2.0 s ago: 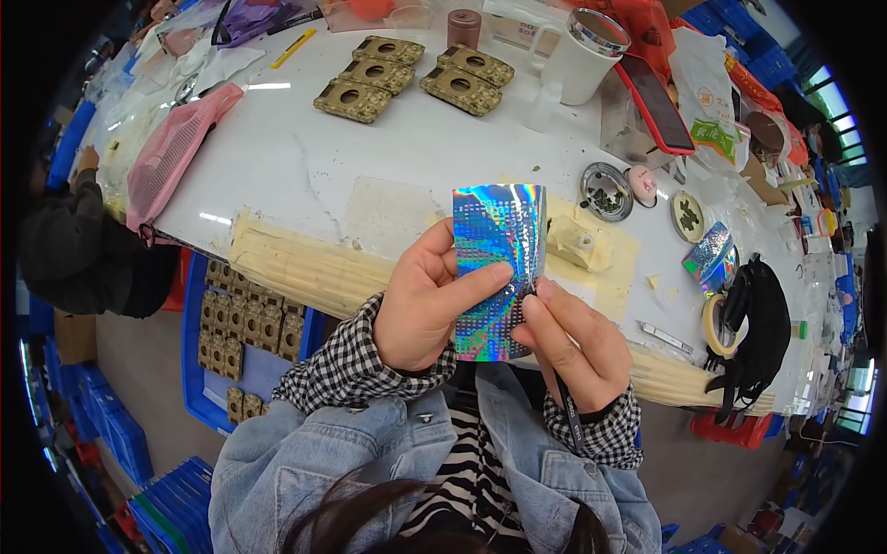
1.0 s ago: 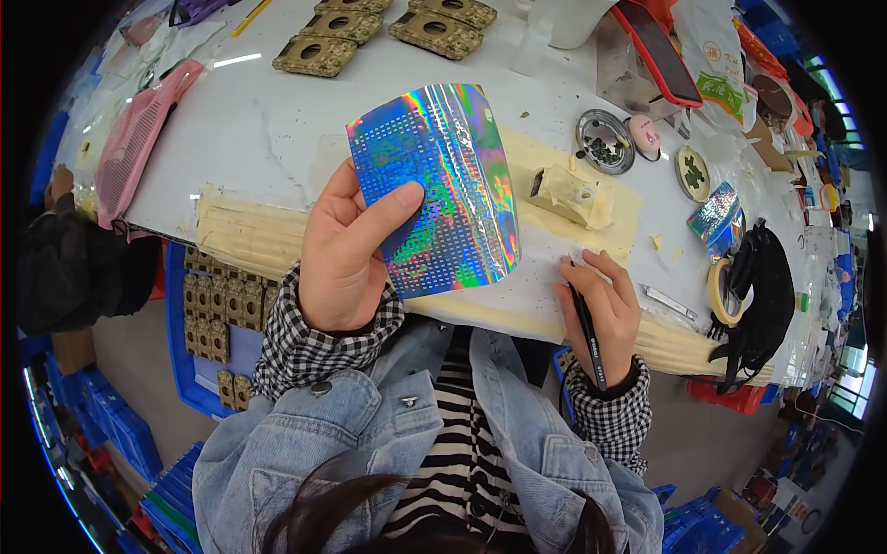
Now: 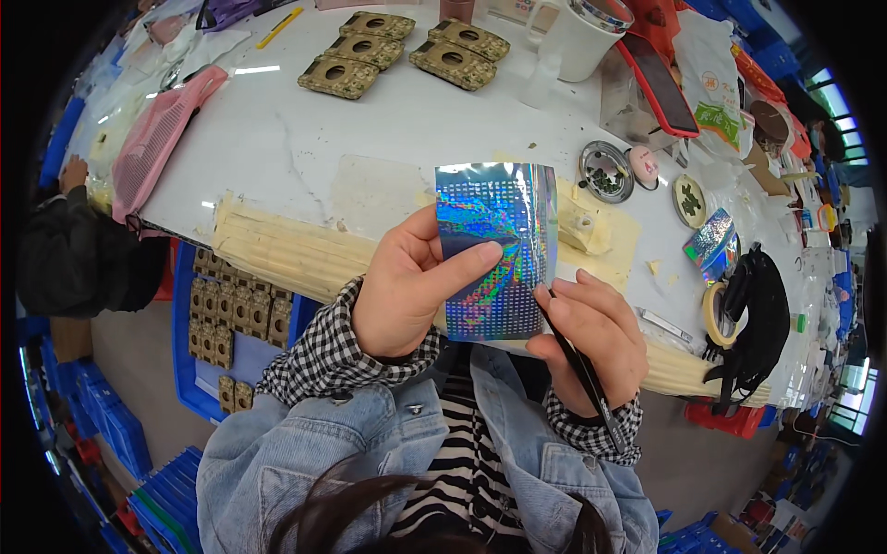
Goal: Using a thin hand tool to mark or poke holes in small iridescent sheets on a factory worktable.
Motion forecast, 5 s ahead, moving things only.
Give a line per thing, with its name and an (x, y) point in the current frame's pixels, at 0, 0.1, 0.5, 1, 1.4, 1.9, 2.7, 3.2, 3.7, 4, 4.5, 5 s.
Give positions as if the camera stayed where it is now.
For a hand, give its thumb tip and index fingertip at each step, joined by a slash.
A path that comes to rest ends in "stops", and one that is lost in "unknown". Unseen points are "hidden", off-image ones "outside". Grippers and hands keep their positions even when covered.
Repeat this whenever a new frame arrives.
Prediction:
iridescent blue foil sheet: (493, 252) (498, 253) (496, 256) (494, 260) (496, 265) (498, 264) (476, 234) (468, 228) (463, 225) (422, 183) (405, 167) (400, 170)
black tweezers: (581, 370) (574, 365) (569, 358) (575, 361) (557, 380) (561, 379) (595, 349) (594, 346) (630, 351) (685, 323) (714, 105) (701, 105)
left hand: (491, 252)/(496, 208) (493, 253)/(499, 210) (497, 259)/(502, 217) (498, 264)/(502, 220) (500, 257)/(510, 222) (498, 258)/(511, 225) (456, 224)/(463, 197) (446, 216)/(454, 190) (438, 216)/(446, 190) (387, 174)/(403, 152) (368, 156)/(389, 137) (364, 159)/(388, 141)
right hand: (519, 338)/(551, 302) (512, 334)/(542, 297) (513, 327)/(540, 287) (514, 326)/(542, 285) (510, 329)/(526, 301) (510, 335)/(524, 304) (570, 310)/(579, 293) (567, 310)/(580, 296) (592, 313)/(606, 292) (664, 277)/(668, 260) (697, 67)/(684, 74) (688, 67)/(675, 73)

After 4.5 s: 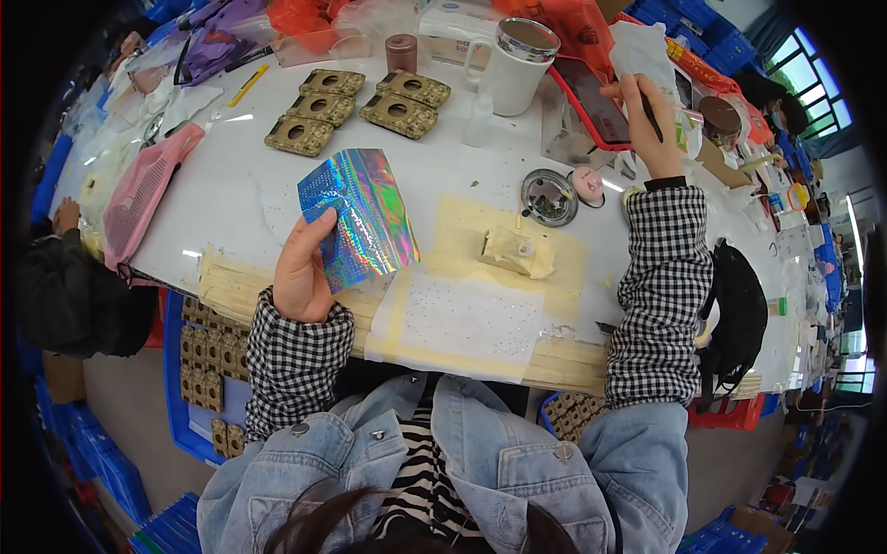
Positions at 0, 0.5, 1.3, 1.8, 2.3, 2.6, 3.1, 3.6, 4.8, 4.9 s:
iridescent blue foil sheet: (359, 217) (354, 220) (353, 220) (352, 221) (352, 220) (353, 219) (352, 220) hidden (375, 204) (378, 202)
right hand: (625, 77)/(617, 87) (617, 80)/(608, 88) (619, 82)/(609, 93) (613, 85)/(610, 106) (615, 85)/(612, 102) (615, 86)/(618, 103) (630, 82)/(630, 98) (616, 84)/(611, 100) (626, 86)/(622, 97) (629, 86)/(624, 96)

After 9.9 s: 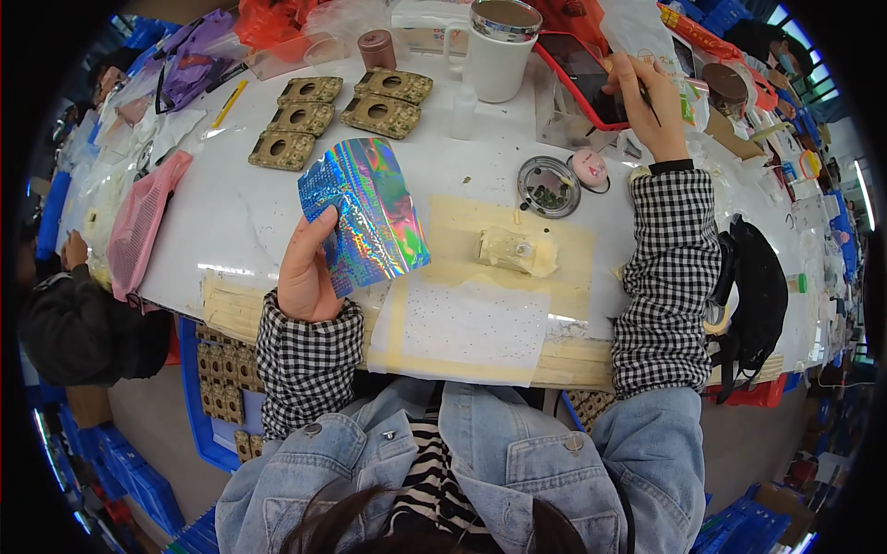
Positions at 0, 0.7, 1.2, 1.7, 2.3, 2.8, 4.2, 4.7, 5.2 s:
black tweezers: (644, 94) (649, 94) (638, 97) (646, 97) (650, 97) (662, 96) (652, 97) stops
right hand: (617, 60)/(616, 77) (621, 58)/(614, 64) (610, 62)/(602, 74) (620, 58)/(608, 75) (620, 60)/(614, 80) (638, 52)/(623, 72) (622, 57)/(614, 77) stops

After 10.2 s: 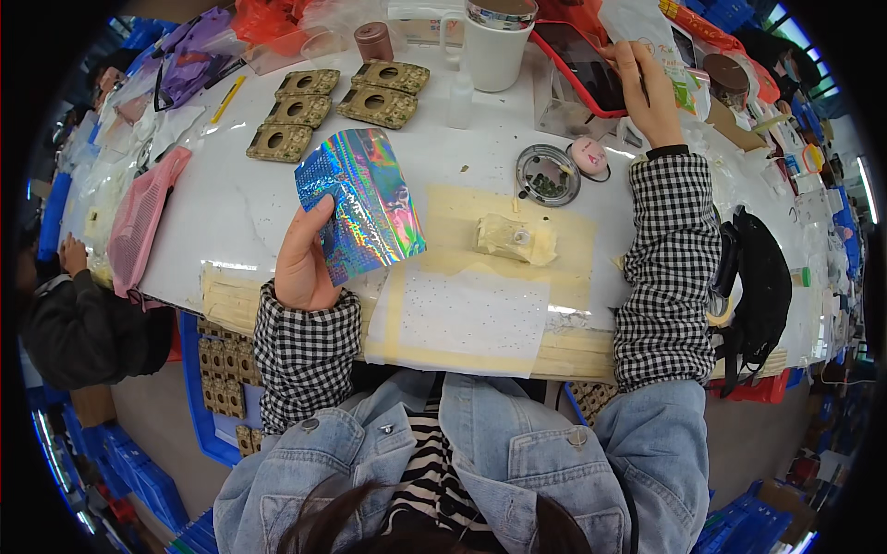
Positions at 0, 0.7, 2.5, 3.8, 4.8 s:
iridescent blue foil sheet: (360, 206) (359, 205) (358, 191) (433, 288) (442, 291)
black tweezers: (643, 80) (671, 77) hidden (507, 380) (506, 383)
right hand: (621, 47)/(608, 49) (658, 38)/(635, 37) unknown

